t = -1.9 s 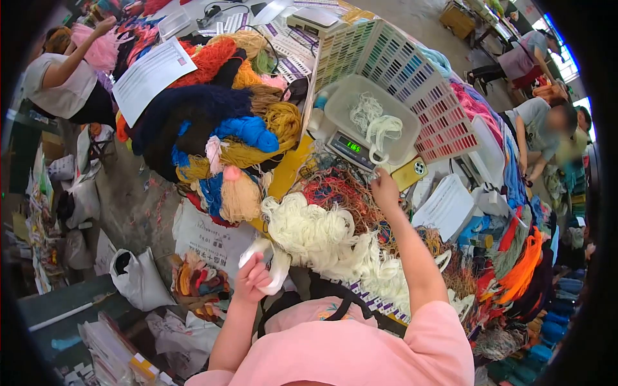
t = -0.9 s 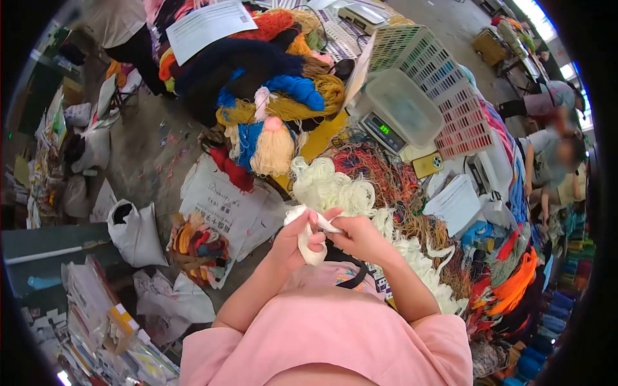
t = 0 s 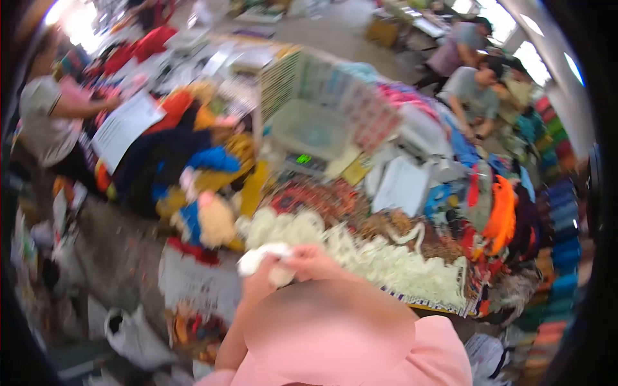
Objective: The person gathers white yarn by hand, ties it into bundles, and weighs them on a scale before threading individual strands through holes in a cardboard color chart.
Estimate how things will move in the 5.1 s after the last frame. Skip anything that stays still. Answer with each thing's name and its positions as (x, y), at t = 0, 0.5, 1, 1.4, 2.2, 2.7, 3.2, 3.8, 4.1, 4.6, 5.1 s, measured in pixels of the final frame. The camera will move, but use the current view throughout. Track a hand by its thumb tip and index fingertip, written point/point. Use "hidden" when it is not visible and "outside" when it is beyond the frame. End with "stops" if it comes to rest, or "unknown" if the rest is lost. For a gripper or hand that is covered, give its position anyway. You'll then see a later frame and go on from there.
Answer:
large white yarn hank: (267, 262) (197, 281) (158, 333) (220, 302) (225, 283) (245, 239) (253, 238) (250, 252) stops
small white yarn bundle: (339, 220) (361, 203) (362, 144) (345, 125) (312, 118) (313, 135) stops
left hand: (264, 254)/(270, 249) (139, 297)/(141, 296) (164, 312)/(167, 312) (189, 306)/(193, 307) (217, 281)/(223, 280) (249, 232)/(257, 227) (260, 229)/(272, 223) (250, 240)/(270, 232) (258, 238)/(269, 233) (243, 238)/(265, 229) (246, 234)/(270, 226)
right hand: (290, 259)/(287, 260) (434, 160)/(431, 161) (402, 91)/(397, 96) (374, 69)/(371, 73) (331, 91)/(330, 94) (297, 208)/(297, 206) (273, 232)/(270, 236) (273, 237)/(269, 242) (273, 241)/(268, 246) (274, 236)/(267, 239) (270, 241)/(266, 242)

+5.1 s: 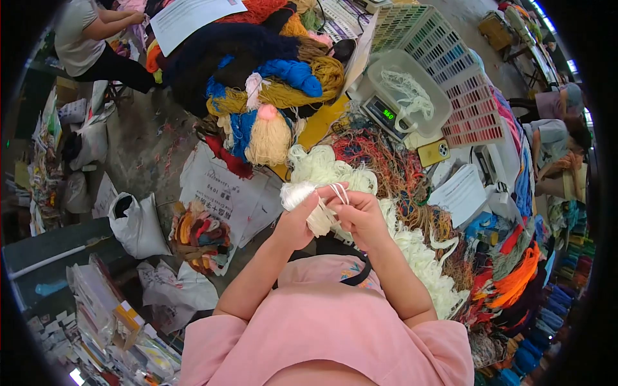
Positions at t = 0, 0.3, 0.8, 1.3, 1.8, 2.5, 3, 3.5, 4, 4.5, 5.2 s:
large white yarn hank: (309, 206) (313, 202) (289, 193) (266, 212) (290, 238) (309, 274) (338, 282) (333, 270) (351, 251) (345, 224) (219, 198)
small white yarn bundle: (408, 97) (408, 97) (408, 97) (407, 105) (332, 200) (349, 242) hidden hidden hidden hidden (396, 159)
left hand: (314, 190)/(343, 188) (316, 185)/(344, 185) (254, 177)/(260, 179) (230, 214)/(238, 222) (280, 214)/(287, 233) (306, 239)/(306, 268) (333, 248)/(371, 262) (333, 257)/(361, 249) (359, 244)/(376, 232) (316, 206)/(318, 207) (135, 206)/(140, 218)
right hand: (337, 207)/(332, 206) (337, 206)/(334, 205) (384, 166)/(384, 171) (358, 157)/(358, 158) (344, 212)/(341, 213) (356, 273)/(361, 232) (370, 282)/(377, 267) (368, 275)/(363, 273) (377, 257)/(370, 256) (413, 218)/(410, 221) (489, 144)/(488, 147)

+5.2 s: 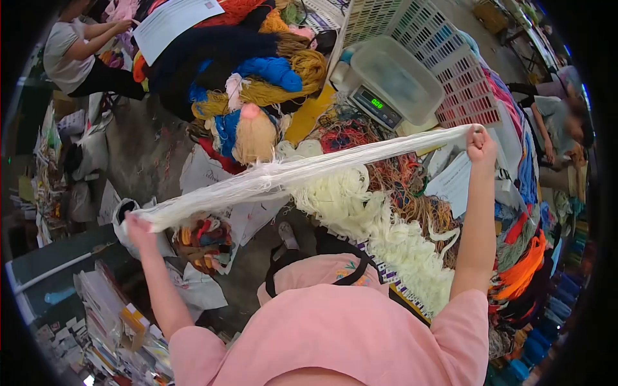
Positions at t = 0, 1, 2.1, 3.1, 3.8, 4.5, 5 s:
large white yarn hank: (208, 200) (207, 197) (335, 179) (275, 235) hidden hidden (241, 227)
small white yarn bundle: (386, 150) (432, 189) (396, 202) (413, 234) (483, 287) (509, 200) (445, 73)
left hand: (128, 212)/(133, 223) (117, 203)/(122, 211) (340, 189)/(337, 186) (202, 186)/(226, 183) (229, 189)/(249, 186) (222, 182)/(236, 177) (209, 237)/(213, 243)
right hand: (484, 128)/(483, 131) (552, 192)/(549, 196) (363, 203)/(359, 205) (494, 245)/(494, 239) (540, 294)/(534, 285) unknown

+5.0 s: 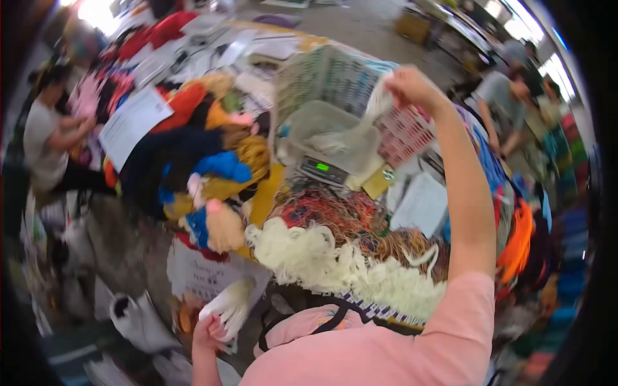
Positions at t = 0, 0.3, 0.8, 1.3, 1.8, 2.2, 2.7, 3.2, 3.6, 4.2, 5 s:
large white yarn hank: (230, 307) (238, 301) (252, 269) (256, 276) (249, 274) (247, 257) (250, 265) (244, 280) (249, 282) (253, 277) (254, 283)
small white yarn bundle: (359, 128) (328, 143) (331, 149) (331, 149) (331, 149) (313, 164) (281, 213) (271, 231) (279, 232) (285, 229) (283, 234)
left hand: (204, 320)/(209, 324) (215, 316)/(223, 315) (252, 261)/(263, 265) (259, 267)/(269, 270) (249, 272)/(259, 274) (268, 253)/(274, 252) (278, 264)/(284, 257) (270, 278)/(273, 269) (277, 278)/(281, 273) (275, 272)/(279, 269) (276, 279)/(275, 274)
right hand: (387, 83)/(392, 90) (345, 133)/(350, 138) (327, 224)/(329, 216) (323, 228)/(321, 221) (339, 193)/(337, 185) (295, 218)/(291, 215) (293, 265)/(283, 253) (286, 275)/(280, 275) (289, 278)/(284, 276) (303, 270)/(295, 267) (313, 273)/(310, 271)

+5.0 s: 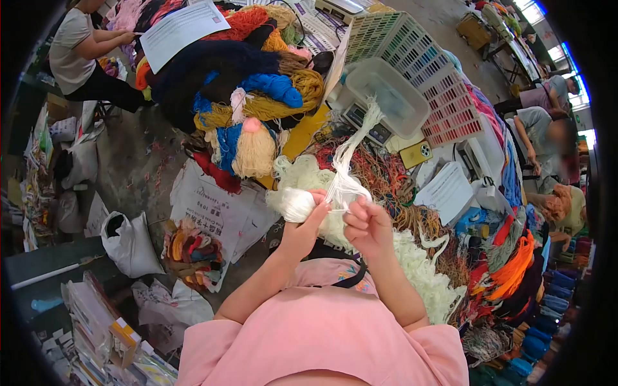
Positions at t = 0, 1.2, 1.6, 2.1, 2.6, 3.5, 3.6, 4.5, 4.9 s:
large white yarn hank: (296, 206) (225, 256) (252, 218) (256, 204) (249, 212) (244, 224) (250, 227) (276, 222) (280, 217)
small white yarn bundle: (349, 156) (424, 93) (400, 103) (399, 103) (395, 111) (260, 220) hidden hidden hidden
left hand: (324, 206)/(323, 200) (192, 242)/(200, 246) (211, 231)/(221, 235) (225, 212)/(235, 218) (203, 227)/(216, 240) (214, 211)/(221, 222) (213, 212)/(219, 220) (256, 211)/(308, 195) (281, 207)/(300, 196)
right hand: (368, 207)/(367, 203) (516, 77)/(513, 77) (391, 140)/(391, 137) (394, 151)/(397, 141) (365, 159)/(365, 159) (276, 226)/(286, 221) (292, 240)/(295, 233) (293, 227)/(286, 222) (312, 215)/(303, 212)

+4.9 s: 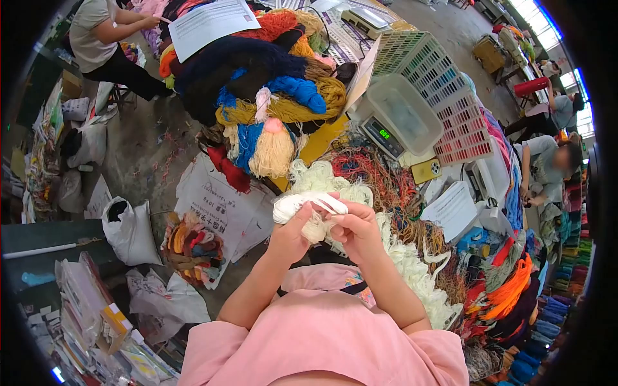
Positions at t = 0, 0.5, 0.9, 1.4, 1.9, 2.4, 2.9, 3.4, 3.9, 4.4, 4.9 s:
large white yarn hank: (307, 213) (244, 212) (210, 246) (163, 270) (256, 242) (310, 203) (337, 191) (326, 197) (319, 201) (340, 265) (384, 336)
small white yarn bundle: hidden (371, 192) (393, 203) (437, 145) (424, 108) (419, 121) (419, 121) (419, 121) (406, 137) (402, 238) (420, 342)
left hand: (309, 204)/(327, 195) (179, 209)/(179, 213) (116, 251)/(119, 250) (180, 247)/(183, 250) (224, 243)/(229, 245) (318, 199)/(324, 201) (335, 179)/(353, 182) (329, 186)/(337, 189) (332, 199)/(338, 199) (361, 269)/(364, 266) (395, 339)/(393, 338)
right hand: (338, 215)/(330, 211) (448, 179)/(446, 183) (503, 175)/(500, 174) (509, 117)/(505, 121) (439, 107)/(439, 112) (385, 185)/(386, 181) (358, 189)/(354, 190) (381, 172)/(378, 165) (358, 182)/(354, 180) (367, 282)/(363, 270) (397, 347)/(393, 343)

